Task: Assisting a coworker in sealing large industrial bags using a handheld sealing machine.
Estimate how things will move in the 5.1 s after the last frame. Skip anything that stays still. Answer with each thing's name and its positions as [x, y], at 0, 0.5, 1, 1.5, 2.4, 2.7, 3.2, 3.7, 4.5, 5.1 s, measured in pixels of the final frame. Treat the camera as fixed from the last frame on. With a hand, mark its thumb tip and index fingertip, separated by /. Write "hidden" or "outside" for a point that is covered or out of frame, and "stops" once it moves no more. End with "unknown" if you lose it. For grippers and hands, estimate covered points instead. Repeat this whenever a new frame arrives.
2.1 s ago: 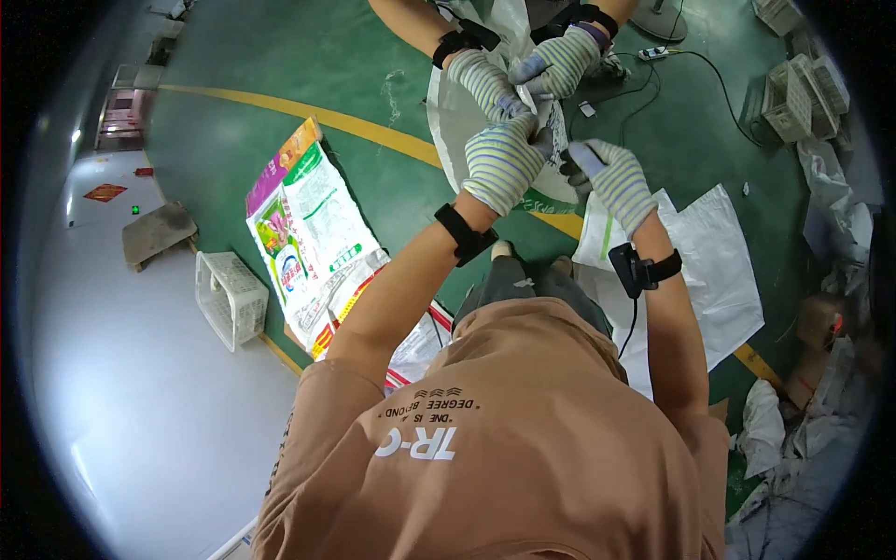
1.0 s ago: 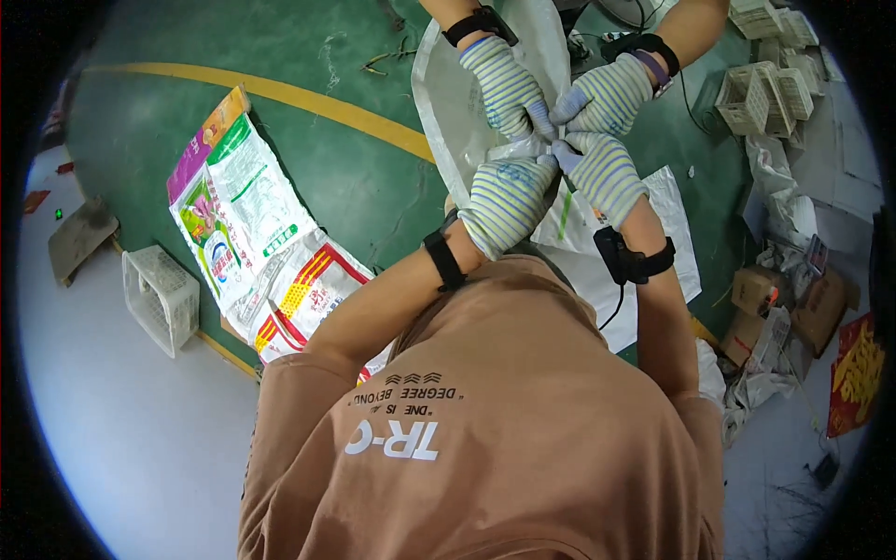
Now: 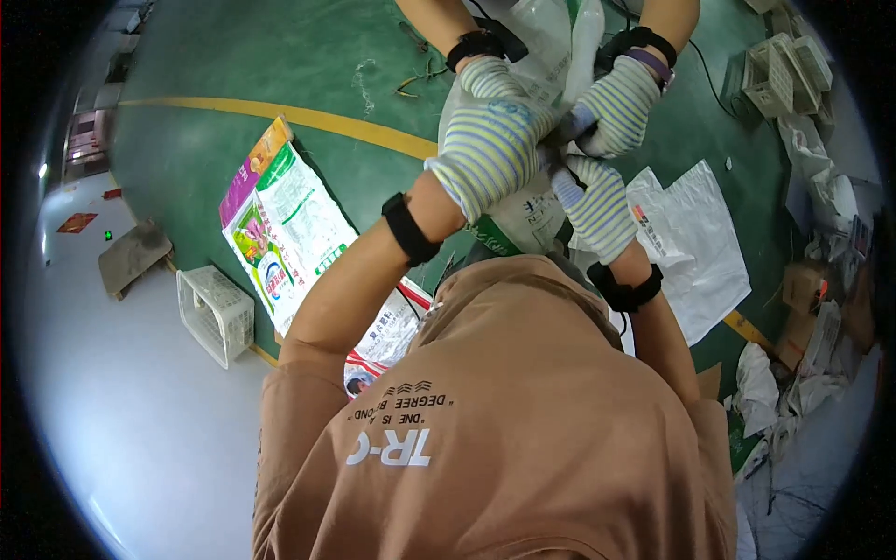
white and green woven sack: [532, 147] [513, 163] [520, 155] [507, 131] [500, 137] [499, 141] [493, 139] [498, 131] [532, 153] [554, 127]
left hand: [547, 141]/[540, 120] [537, 142]/[533, 126] [530, 132]/[530, 118] [527, 158]/[522, 171] [535, 182]/[545, 169] [530, 175]/[539, 173] [525, 191]/[533, 187] [537, 165]/[530, 173] [513, 182]/[514, 189] [531, 141]/[523, 142]
right hand: [555, 173]/[557, 170] [560, 164]/[552, 171] [545, 153]/[556, 168] [560, 165]/[553, 162] [545, 140]/[562, 116] [530, 147]/[550, 135] [555, 164]/[553, 170] [559, 168]/[558, 175] [605, 137]/[605, 129] [603, 148]/[607, 146]

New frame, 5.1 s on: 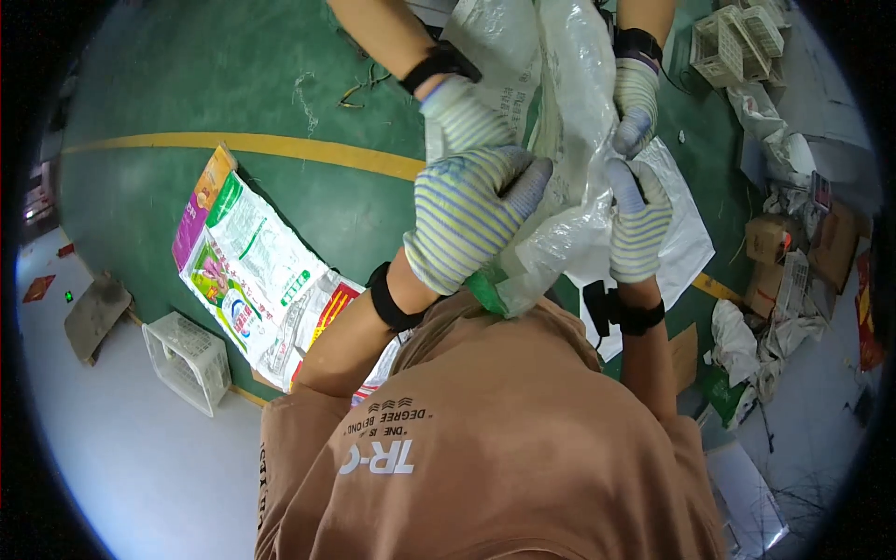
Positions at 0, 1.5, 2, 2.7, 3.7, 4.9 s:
white and green woven sack: [553, 154] [512, 168] [506, 161] [505, 162] [506, 186] [461, 199]
left hand: [544, 181]/[530, 178] [544, 183]/[531, 204] [555, 196]/[540, 200] [552, 199]/[537, 203] [498, 332]/[494, 310] [512, 332]/[509, 331]
right hand: [605, 175]/[608, 172] [566, 196]/[567, 202] [565, 203]/[566, 209] [564, 206]/[562, 212] [575, 202]/[580, 193] [511, 209]/[528, 179]

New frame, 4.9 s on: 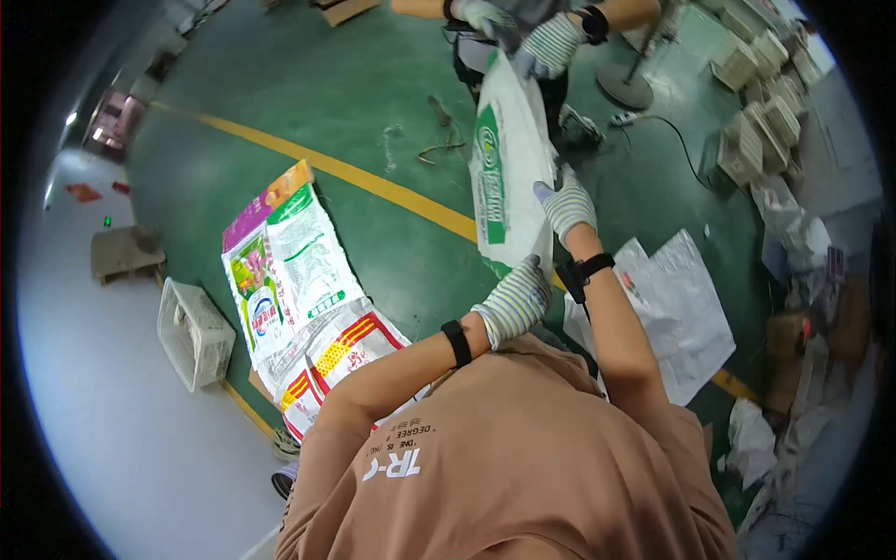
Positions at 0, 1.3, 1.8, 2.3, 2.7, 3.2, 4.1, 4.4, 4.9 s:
white and green woven sack: [511, 165] [587, 222] [587, 209] [578, 192] [571, 164] [574, 147] [579, 149] stops
left hand: [535, 296]/[532, 296] [598, 218]/[600, 202] [585, 174]/[586, 165] [560, 116]/[558, 108] [562, 57]/[566, 46] [541, 16]/[561, 14] [528, 62]/[541, 57] [545, 49]/[550, 50] [535, 72]/[550, 63]
right hand: [545, 182]/[559, 170] [594, 280]/[609, 268] [622, 295]/[634, 282] [637, 290]/[643, 288] [673, 265]/[683, 267] [673, 274]/[683, 277] [653, 279]/[660, 284] [645, 287]/[653, 287] [646, 291]/[655, 296]

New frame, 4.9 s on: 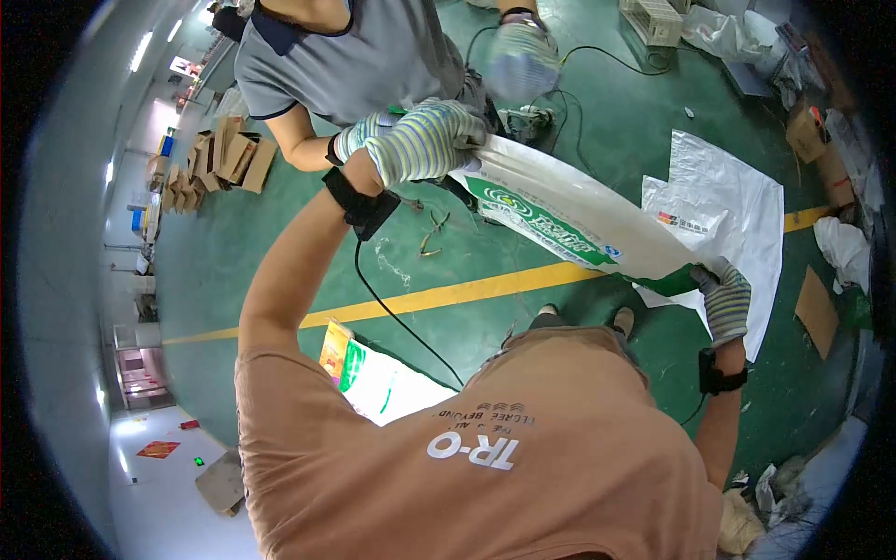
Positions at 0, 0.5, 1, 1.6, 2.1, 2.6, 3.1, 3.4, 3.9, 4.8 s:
white and green woven sack: [567, 210] [565, 216] [579, 221] [569, 219] [557, 217] [582, 210] [596, 205] [588, 213] [562, 210] [547, 217]
left hand: [470, 166]/[475, 145] [479, 163]/[479, 154] [472, 157]/[483, 144] [471, 135]/[477, 117] [457, 121]/[465, 92] [606, 215]/[626, 189] [602, 195]/[616, 178] [603, 215]/[606, 193] [599, 216]/[603, 208] [472, 171]/[474, 164]
right hand: [697, 272]/[706, 267] [687, 273]/[694, 267] [690, 265]/[697, 266] [686, 269]/[691, 262] [687, 278]/[693, 281] [685, 266]/[686, 259] [681, 252]/[683, 242] [673, 250]/[677, 245] [657, 249]/[660, 244] [640, 241]/[645, 234]

